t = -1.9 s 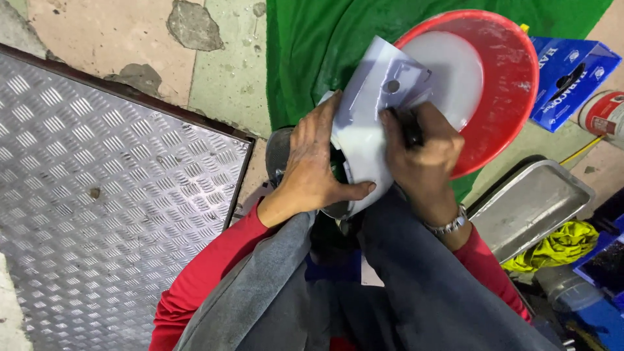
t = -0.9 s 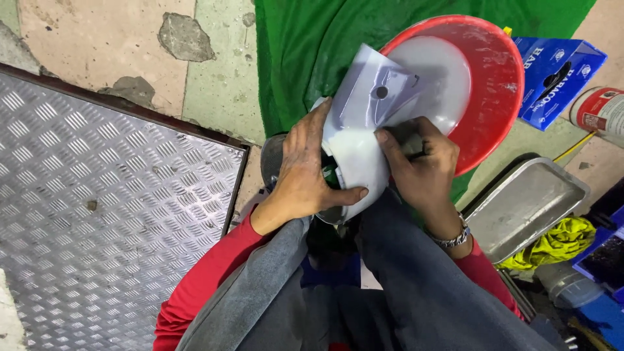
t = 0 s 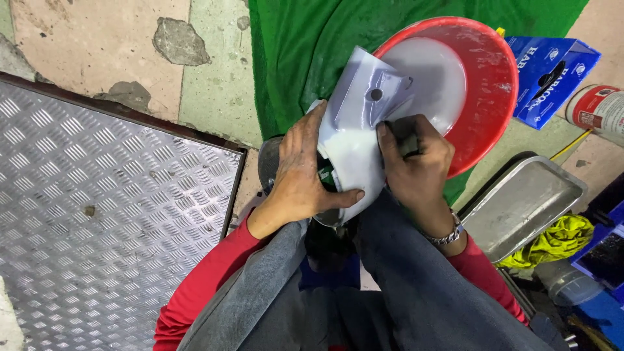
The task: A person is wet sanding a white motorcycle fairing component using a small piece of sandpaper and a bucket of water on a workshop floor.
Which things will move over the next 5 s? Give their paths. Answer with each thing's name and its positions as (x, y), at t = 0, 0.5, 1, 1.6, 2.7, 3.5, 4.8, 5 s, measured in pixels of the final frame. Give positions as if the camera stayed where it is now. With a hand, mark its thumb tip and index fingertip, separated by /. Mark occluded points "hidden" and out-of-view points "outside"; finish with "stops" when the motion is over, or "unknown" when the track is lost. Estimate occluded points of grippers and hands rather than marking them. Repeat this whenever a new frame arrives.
small dark gray sandpaper: (405, 137) (409, 134) (400, 136) (391, 133) (399, 139) (406, 141) (398, 136) (433, 136)
right hand: (385, 126)/(391, 128) (387, 126)/(393, 131) (370, 126)/(391, 128) (367, 117)/(384, 121) (374, 124)/(391, 128) (375, 137)/(391, 132) (375, 126)/(391, 127) (400, 144)/(423, 135)

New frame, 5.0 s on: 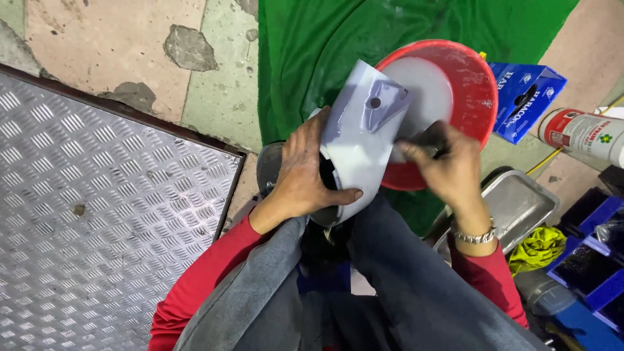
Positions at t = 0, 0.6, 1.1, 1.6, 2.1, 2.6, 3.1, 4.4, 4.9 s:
white motorcycle fairing piece: (359, 138) (355, 136) (353, 137) (365, 129) (352, 125) (352, 120) stops
small dark gray sandpaper: (427, 142) (429, 117) (421, 116) (413, 100) (399, 89) (405, 92) (402, 89) (411, 82) (410, 80)
left hand: (361, 195)/(326, 107) (357, 193)/(321, 104) (352, 192)/(317, 104) (380, 138)/(345, 45) (365, 129)/(333, 43) (366, 125)/(335, 45) (359, 125)/(332, 45) stops
right hand: (398, 149)/(418, 142) (410, 111)/(417, 110) (398, 106)/(403, 114) (395, 84)/(398, 91) (389, 74)/(391, 84) (396, 77)/(395, 83) (393, 74)/(395, 81) (401, 70)/(402, 78) (400, 69)/(402, 78)

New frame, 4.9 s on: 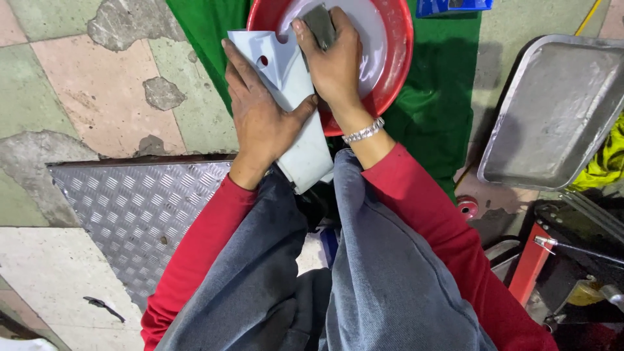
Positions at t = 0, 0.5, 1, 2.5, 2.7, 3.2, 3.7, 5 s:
small dark gray sandpaper: (318, 28) (314, 29) (316, 27) (313, 27) (310, 24) (311, 42) (307, 30) (305, 43)
right hand: (294, 27)/(312, 32) (293, 27)/(310, 33) (292, 28)/(306, 35) (289, 27)/(307, 33) (287, 24)/(305, 30) (286, 33)/(301, 36) (283, 25)/(299, 32) (280, 34)/(295, 40)

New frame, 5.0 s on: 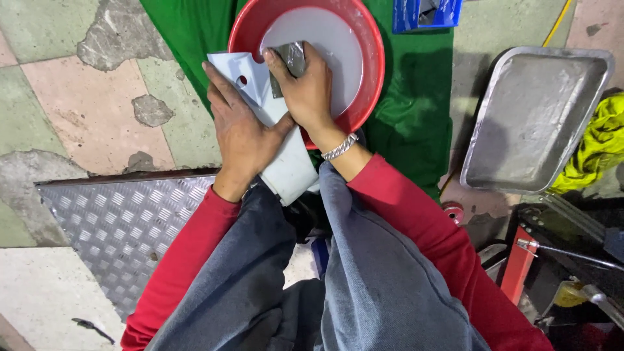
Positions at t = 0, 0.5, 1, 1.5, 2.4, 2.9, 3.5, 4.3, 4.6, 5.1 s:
small dark gray sandpaper: (290, 60) (291, 50) (290, 47) (291, 53) (307, 35) (312, 45) (307, 54) (290, 90) (290, 93) (283, 94)
left hand: (291, 110)/(205, 67) (293, 111)/(207, 69) (294, 112)/(207, 69) (292, 112)/(207, 69) (299, 112)/(210, 67) (296, 115)/(208, 68) (282, 113)/(207, 64) (287, 101)/(261, 74) (268, 111)/(267, 108) (274, 110)/(262, 98)
right hand: (266, 53)/(281, 57) (264, 46)/(279, 52) (266, 45)/(278, 53) (266, 52)/(279, 59) (308, 50)/(313, 29) (293, 63)/(306, 45) (305, 64)/(309, 38) (293, 93)/(277, 71) (307, 97)/(300, 80) (286, 111)/(283, 73)

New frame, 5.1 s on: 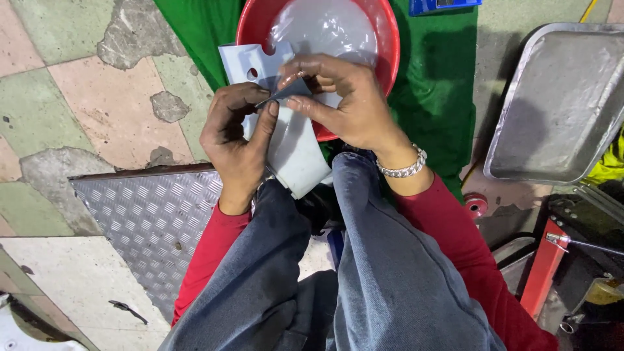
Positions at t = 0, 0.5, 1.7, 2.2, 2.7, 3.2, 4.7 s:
white motorcycle fairing piece: (283, 119) (283, 119) (283, 119) (260, 115) (210, 102) (203, 101) (226, 96)
small dark gray sandpaper: (286, 93) (278, 98) (280, 100) (303, 97) (289, 83) (299, 88) (297, 80)
left hand: (277, 110)/(264, 99) (272, 106)/(264, 101) (277, 100)/(268, 97) (242, 100)/(232, 92) (234, 107)/(238, 95) (234, 112)/(231, 95) (239, 112)/(246, 99)
right hand: (290, 111)/(284, 72) (283, 107)/(280, 96) (288, 105)/(279, 92) (305, 92)/(299, 87) (290, 88)/(288, 71) (292, 92)/(300, 87) (293, 83)/(302, 92)

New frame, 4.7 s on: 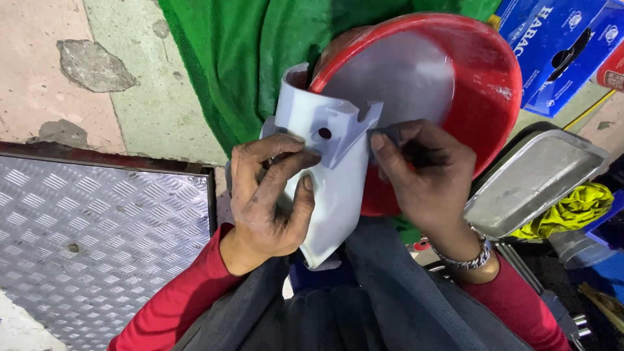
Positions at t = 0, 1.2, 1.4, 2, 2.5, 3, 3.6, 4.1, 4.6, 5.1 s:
small dark gray sandpaper: (385, 137) (379, 142) (384, 136) (379, 139) (388, 133) (382, 135) (387, 131) (387, 129) (382, 135) (368, 151)
right hand: (378, 138)/(386, 153) (375, 138)/(384, 154) (374, 137)/(384, 154) (376, 135)/(384, 154) (374, 144)/(385, 146) (371, 146)/(382, 150) (375, 141)/(385, 144) (372, 142)/(385, 144) (373, 145)/(385, 150) (360, 159)/(374, 163)

